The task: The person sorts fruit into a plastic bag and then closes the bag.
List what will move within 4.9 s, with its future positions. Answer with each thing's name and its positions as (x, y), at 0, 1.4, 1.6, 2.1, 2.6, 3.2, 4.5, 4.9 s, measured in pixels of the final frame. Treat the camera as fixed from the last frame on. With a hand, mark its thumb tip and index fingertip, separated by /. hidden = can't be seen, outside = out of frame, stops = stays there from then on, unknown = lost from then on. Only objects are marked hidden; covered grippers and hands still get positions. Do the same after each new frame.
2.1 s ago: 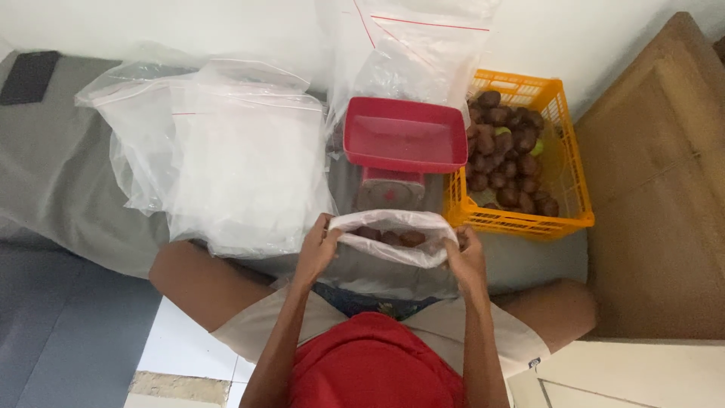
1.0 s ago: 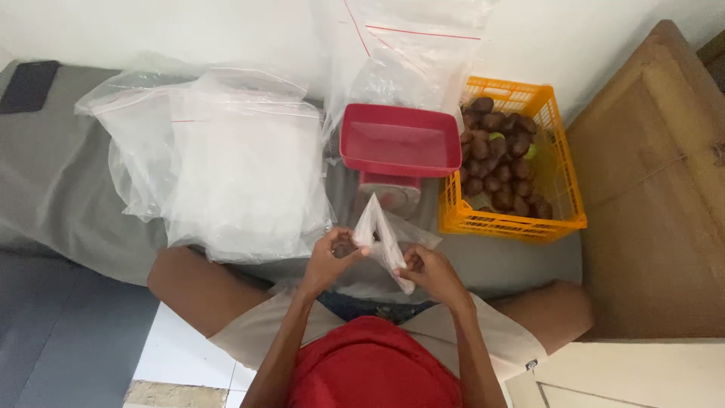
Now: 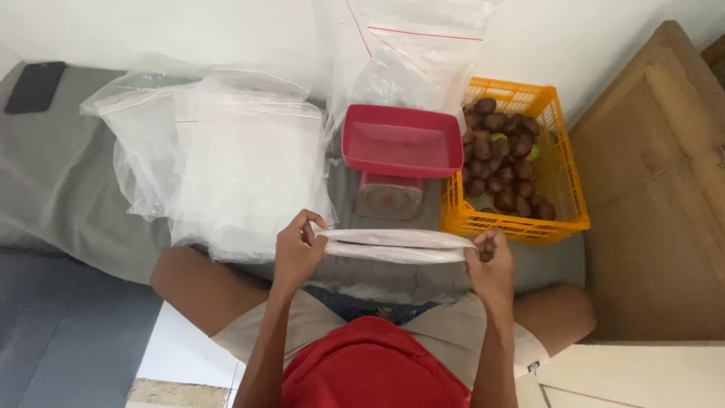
left hand: (320, 241)/(323, 229) (327, 225)/(335, 218) (338, 239)/(337, 229) (346, 246)/(338, 240) (325, 242)/(321, 236) (308, 227)/(311, 221) (324, 228)/(329, 228) (322, 227)/(322, 230)
right hand: (470, 250)/(475, 245) (465, 250)/(460, 235) (452, 258)/(457, 249) (427, 255)/(443, 255) (454, 251)/(463, 255) (473, 249)/(477, 239) (459, 250)/(462, 254) (459, 262)/(453, 252)

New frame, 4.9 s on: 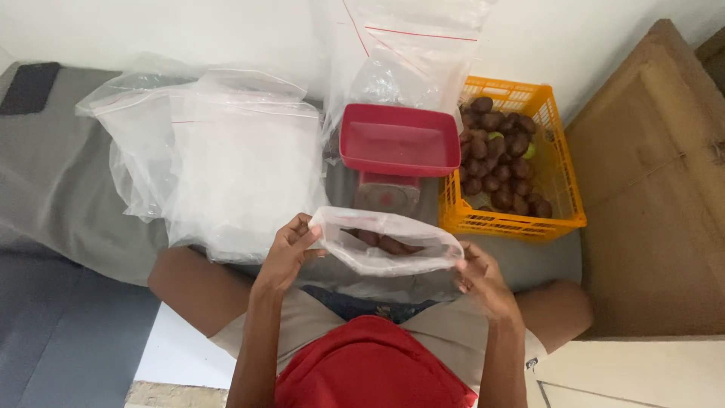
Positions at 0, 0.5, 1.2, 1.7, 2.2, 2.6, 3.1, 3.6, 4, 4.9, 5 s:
clear zip bag with brown fruit: (386, 244) (384, 251) (392, 250) (370, 249) (271, 211) (298, 242) (298, 244) (306, 245) stops
left hand: (319, 227)/(318, 230) (334, 247)/(327, 242) (315, 238)/(313, 233) (268, 234)/(270, 216) (158, 212)/(161, 190) (231, 283)/(224, 276) (225, 280)/(229, 268) (275, 292)/(259, 281) (257, 285)/(248, 287) (237, 291)/(235, 291) (243, 295)/(237, 292)
right hand: (455, 260)/(450, 250) (436, 253)/(445, 251) (473, 251)/(476, 239) (456, 228)/(461, 216) (373, 188)/(371, 175) (371, 258)/(375, 253) (369, 265)/(375, 264) (359, 264)/(373, 258) (382, 247)/(394, 251) (400, 252)/(400, 245) (393, 249)/(394, 241)

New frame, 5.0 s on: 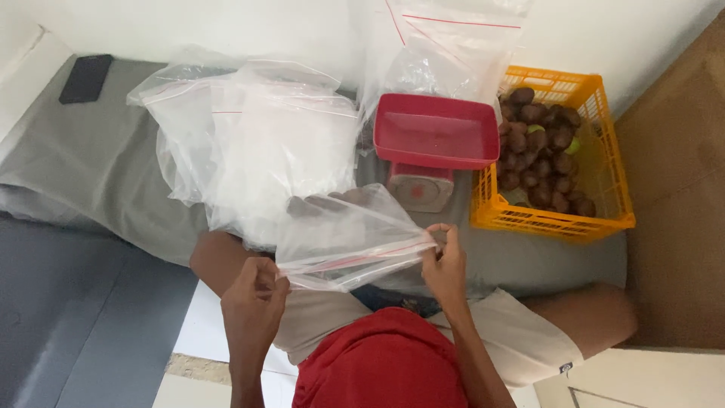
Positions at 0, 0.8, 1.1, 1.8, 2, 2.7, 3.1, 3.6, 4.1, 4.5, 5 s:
left hand: (281, 278)/(276, 275) (270, 269)/(272, 240) (263, 263)/(257, 250) (283, 289)/(266, 273) (280, 296)/(272, 273) (315, 312)/(310, 298) (293, 278)/(275, 286) (276, 269)/(267, 267) (255, 253)/(254, 244) (266, 248)/(252, 265) (280, 278)/(279, 264)
right hand: (427, 242)/(428, 234) (413, 263)/(409, 249) (414, 259)/(405, 245) (417, 256)/(425, 253) (415, 250)/(425, 249) (413, 238)/(429, 240) (425, 244)/(440, 248) (440, 241)/(443, 233) (420, 253)/(439, 249) (422, 271)/(420, 254) (426, 244)/(438, 242)

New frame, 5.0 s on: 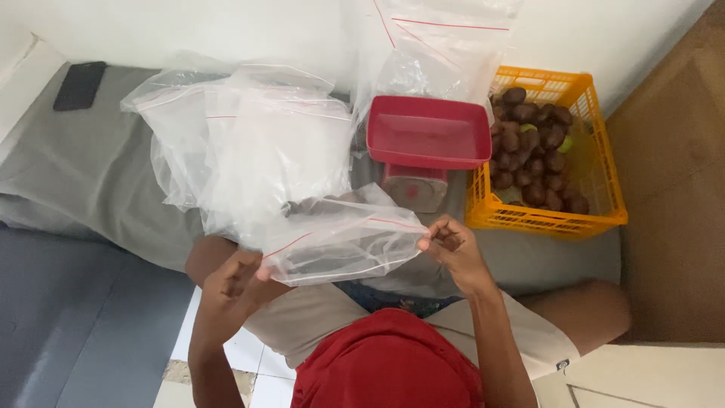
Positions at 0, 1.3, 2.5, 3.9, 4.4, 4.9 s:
clear zip bag with brown fruit: (343, 236) (334, 223) (276, 175) (326, 220) stops
left hand: (273, 279)/(271, 265) (241, 243)/(229, 262) (119, 151)/(130, 137) (248, 280)/(252, 261) (255, 284)/(248, 272) (246, 279)/(244, 264)
right hand: (419, 242)/(431, 240) (436, 234)/(441, 222) (397, 144)/(385, 111) (430, 223)/(426, 213) stops

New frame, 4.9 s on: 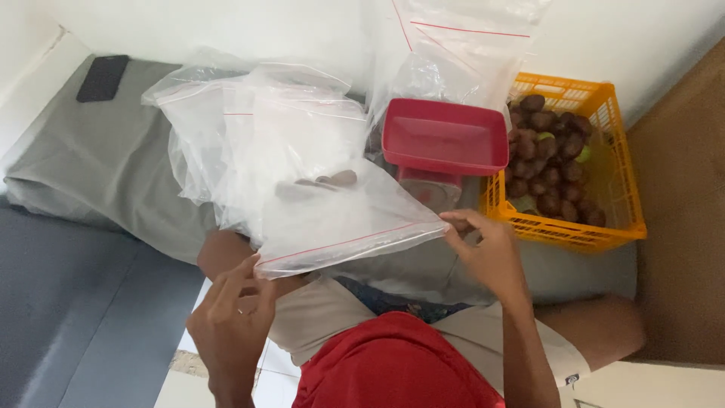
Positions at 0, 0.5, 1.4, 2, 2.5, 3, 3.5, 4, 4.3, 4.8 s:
left hand: (259, 274)/(258, 259) (266, 266)/(264, 262) (309, 232)/(310, 234) (311, 232)/(312, 235) (316, 234)/(315, 236) (314, 233)/(315, 238) (303, 230)/(307, 235) (307, 226)/(312, 231) (314, 228)/(317, 233) (306, 227)/(312, 231)
right hand: (445, 230)/(440, 217) (434, 236)/(440, 208) (328, 243)/(326, 236) (322, 240)/(320, 237) (325, 238)/(325, 239) (322, 239)/(323, 236) (333, 240)/(331, 235) (332, 234)/(336, 236) (329, 236)/(330, 229) (328, 234)/(332, 234)

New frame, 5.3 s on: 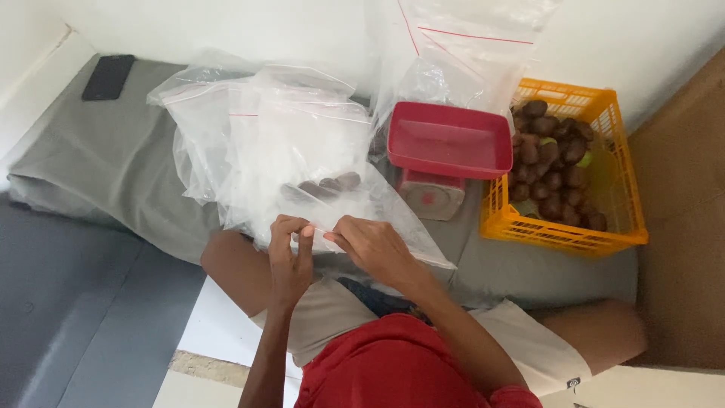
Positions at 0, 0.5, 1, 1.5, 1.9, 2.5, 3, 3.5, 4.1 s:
left hand: (309, 226)/(312, 230) (295, 223)/(300, 231) (302, 225)/(306, 231) (302, 225)/(305, 229) (301, 225)/(304, 231) (329, 234)/(324, 229) (321, 226)/(320, 231) stops
right hand: (328, 236)/(338, 239) (333, 239)/(348, 237) (335, 243)/(350, 244) (329, 239)/(328, 234) (329, 233)/(328, 233) (335, 237)/(332, 233) (348, 235)/(349, 235) (340, 237)/(343, 232) (336, 239)/(344, 235)

